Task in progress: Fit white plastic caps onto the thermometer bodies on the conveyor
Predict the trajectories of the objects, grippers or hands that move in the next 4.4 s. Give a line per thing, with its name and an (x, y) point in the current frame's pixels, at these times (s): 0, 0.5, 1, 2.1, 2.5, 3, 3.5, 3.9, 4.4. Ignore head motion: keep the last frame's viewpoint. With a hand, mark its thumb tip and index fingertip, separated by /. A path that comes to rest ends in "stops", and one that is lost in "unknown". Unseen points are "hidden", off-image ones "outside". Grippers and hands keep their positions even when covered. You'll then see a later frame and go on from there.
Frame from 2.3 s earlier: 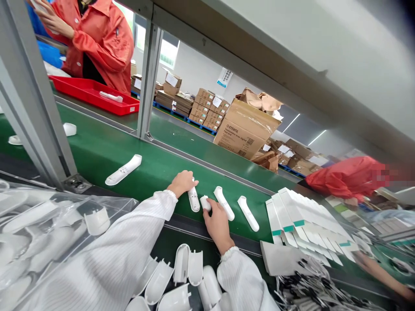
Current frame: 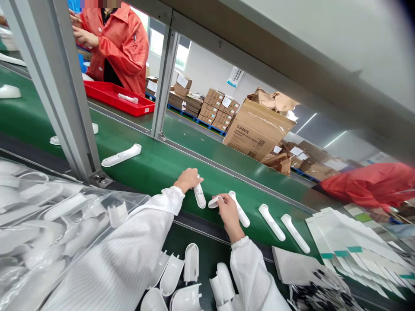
white thermometer body: (199, 194) (206, 195) (209, 192) (209, 193) (211, 195) (216, 199) (229, 202) stops
white thermometer body: (122, 155) (122, 155) (122, 155) (122, 155) (122, 155) (122, 155) (200, 191) (204, 194) (211, 197)
white plastic cap: (215, 202) (212, 199) (210, 199) (210, 201) (213, 202) (218, 205) (235, 213) stops
white plastic cap: (191, 263) (191, 263) (191, 263) (191, 263) (191, 263) (191, 263) (194, 263) (200, 258) (213, 227)
left hand: (201, 180)/(197, 179) (206, 180)/(200, 179) (204, 177)/(197, 177) (203, 175)/(196, 178) (205, 177)/(199, 179) (213, 180)/(206, 182) (205, 176)/(197, 169) (207, 182)/(201, 177) (210, 181)/(203, 179)
right hand: (217, 199)/(215, 198) (214, 203)/(211, 191) (211, 204)/(208, 193) (210, 207)/(205, 197) (211, 206)/(209, 196) (214, 212)/(212, 200) (190, 258)/(183, 248) (196, 251)/(190, 252) (215, 228)/(208, 225)

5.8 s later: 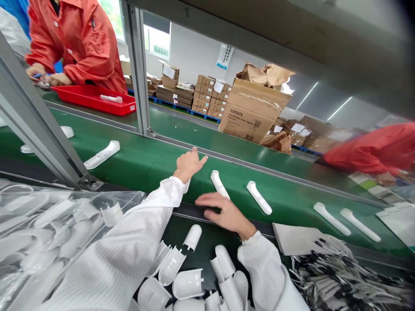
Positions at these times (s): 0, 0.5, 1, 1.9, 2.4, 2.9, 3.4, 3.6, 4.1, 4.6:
white thermometer body: (171, 177) (199, 185) (206, 187) (223, 197) stops
white thermometer body: (102, 155) (102, 155) (102, 155) (102, 155) (139, 167) (165, 175) (181, 183) (185, 181) (265, 198) (265, 198)
white plastic cap: (193, 237) (198, 212) (209, 195) (229, 207) (229, 207) (229, 207) (229, 207) (229, 207) hidden hidden
white plastic cap: hidden hidden hidden hidden (215, 276) (222, 259) (187, 191) (189, 188) (273, 207) (273, 207)
left hand: (207, 158)/(195, 153) (201, 170)/(196, 168) (203, 172)/(197, 172) (210, 160)/(199, 161) (170, 157)/(165, 152) (179, 162)/(174, 161) (193, 167)/(188, 166) (196, 167)/(190, 167) (187, 149)/(180, 154) (170, 160)/(167, 156)
right hand: (204, 212)/(194, 203) (203, 217)/(197, 206) (208, 200)/(205, 190) (227, 199)/(222, 188) (235, 265)/(208, 251) (234, 262)/(224, 246) (197, 195)/(202, 194) (197, 194)/(201, 189) (226, 195)/(221, 189) (260, 238)/(253, 236)

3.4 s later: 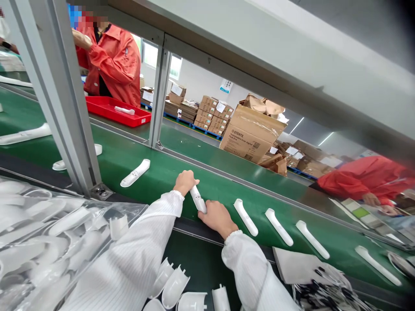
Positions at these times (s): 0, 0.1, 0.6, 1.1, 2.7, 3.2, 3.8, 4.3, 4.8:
white thermometer body: (196, 198) (199, 196) (274, 218) stops
white thermometer body: (136, 174) (136, 174) (136, 174) hidden (211, 200) (286, 228) stops
white thermometer body: hidden hidden hidden (117, 161) (117, 161) (144, 174) (178, 188) (193, 190) (201, 194)
white plastic cap: (201, 206) (202, 204) (281, 228) stops
white plastic cap: hidden hidden hidden (269, 262) (213, 208) (294, 237) stops
white plastic cap: hidden hidden hidden outside outside outside (244, 231) (197, 197) (204, 202)
left hand: (198, 181)/(192, 180) (200, 181)/(195, 181) (195, 164)/(187, 167) (177, 173)/(174, 169) (206, 183)/(199, 183) (180, 163)/(165, 162) (182, 177)/(182, 174) (193, 178)/(187, 177) (201, 182)/(195, 181)
right hand: (202, 211)/(206, 210) (201, 210)/(205, 205) (231, 212)/(226, 206) (264, 261)/(256, 258) (208, 213)/(206, 202) (270, 264)/(261, 258) (245, 230)/(235, 223) (195, 204)/(190, 193) (204, 211)/(201, 199)

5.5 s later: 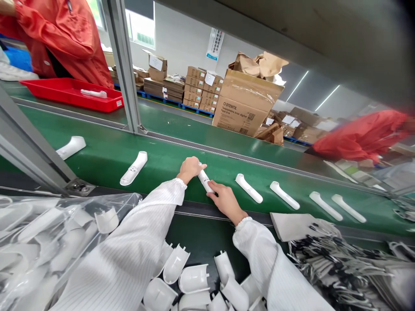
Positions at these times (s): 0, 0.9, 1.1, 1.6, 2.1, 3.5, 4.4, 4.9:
white thermometer body: (204, 180) (303, 200) stops
white thermometer body: (134, 168) (160, 170) (168, 176) (184, 177) (196, 181) (223, 178) (259, 191) (259, 191)
white thermometer body: (70, 148) (70, 148) (70, 148) (70, 148) (70, 148) hidden hidden (189, 179)
white plastic cap: (209, 187) (239, 198) (239, 198) (239, 198) (239, 198) (239, 198) hidden hidden
white plastic cap: (224, 266) (220, 265) (218, 240) (188, 182) (200, 188) (225, 186) (266, 201) (266, 201)
white plastic cap: hidden hidden hidden hidden hidden hidden (268, 274) (213, 189)
left hand: (206, 166)/(200, 168) (170, 162)/(165, 158) (174, 161)/(170, 159) (185, 162)/(181, 163) (197, 164)/(191, 166) (169, 150)/(161, 149) unknown
right hand: (209, 193)/(206, 182) (225, 268)/(222, 256) (220, 241)/(218, 231) (187, 185)/(190, 181) (202, 192)/(199, 184) (215, 191)/(212, 174) (249, 273)/(242, 263) (218, 189)/(211, 183)

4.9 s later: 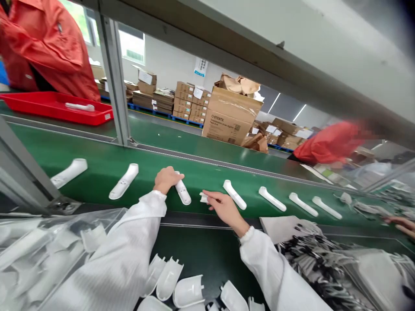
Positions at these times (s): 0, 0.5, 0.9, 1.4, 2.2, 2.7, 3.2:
white thermometer body: (182, 190) (190, 193) (199, 192) (318, 236) stops
white thermometer body: (124, 181) (124, 181) (124, 181) (157, 191) (168, 196) (183, 195) (283, 241)
white thermometer body: (69, 174) (69, 174) (69, 174) (69, 174) (69, 174) (69, 174) (153, 189)
white plastic cap: (205, 198) (196, 200) (201, 197) (223, 208) stops
white plastic cap: (232, 297) (232, 297) (232, 297) (237, 307) (184, 201) (190, 196) (201, 202)
white plastic cap: hidden hidden hidden (193, 292) (193, 292) (193, 292) (198, 274)
left hand: (183, 176)/(176, 177) (189, 178)/(182, 177) (200, 178)/(190, 178) (176, 172)/(166, 165) (180, 176)/(174, 175) (191, 175)/(180, 172) (169, 176)/(160, 173)
right hand: (210, 198)/(203, 193) (198, 205)/(192, 193) (201, 204)/(197, 193) (246, 301)/(244, 302) (184, 206)/(181, 194) (192, 204)/(189, 193) (191, 266)/(187, 268)

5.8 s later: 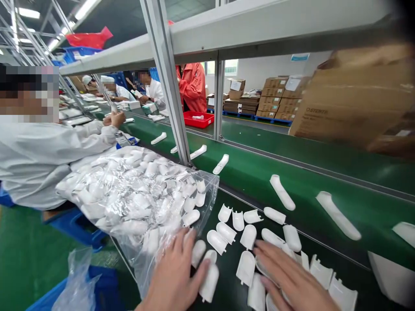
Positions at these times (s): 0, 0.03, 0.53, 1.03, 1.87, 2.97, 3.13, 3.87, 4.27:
white thermometer body: (221, 163) (221, 163) (221, 163) (221, 163) (221, 163) (221, 163) (221, 163) (294, 189) (294, 194)
white plastic cap: hidden hidden hidden hidden hidden (344, 213) (350, 221) (296, 198) (294, 205)
clear plastic bag of white caps: (136, 199) (136, 199) (127, 197) (127, 192) (200, 184) stops
left hand: (205, 258)/(198, 229) (199, 254)/(190, 228) (182, 223)/(160, 206) (195, 218)/(183, 200) outside outside (346, 285)/(341, 274) (301, 178)/(296, 174) (296, 180)/(290, 177)
right hand: (265, 286)/(252, 255) (248, 272)/(234, 246) (185, 182)/(184, 173) (189, 196)/(185, 194) (259, 233)/(251, 225) (349, 226)/(347, 208) (354, 230)/(352, 212) (295, 200)/(299, 196) (295, 208)/(293, 199)

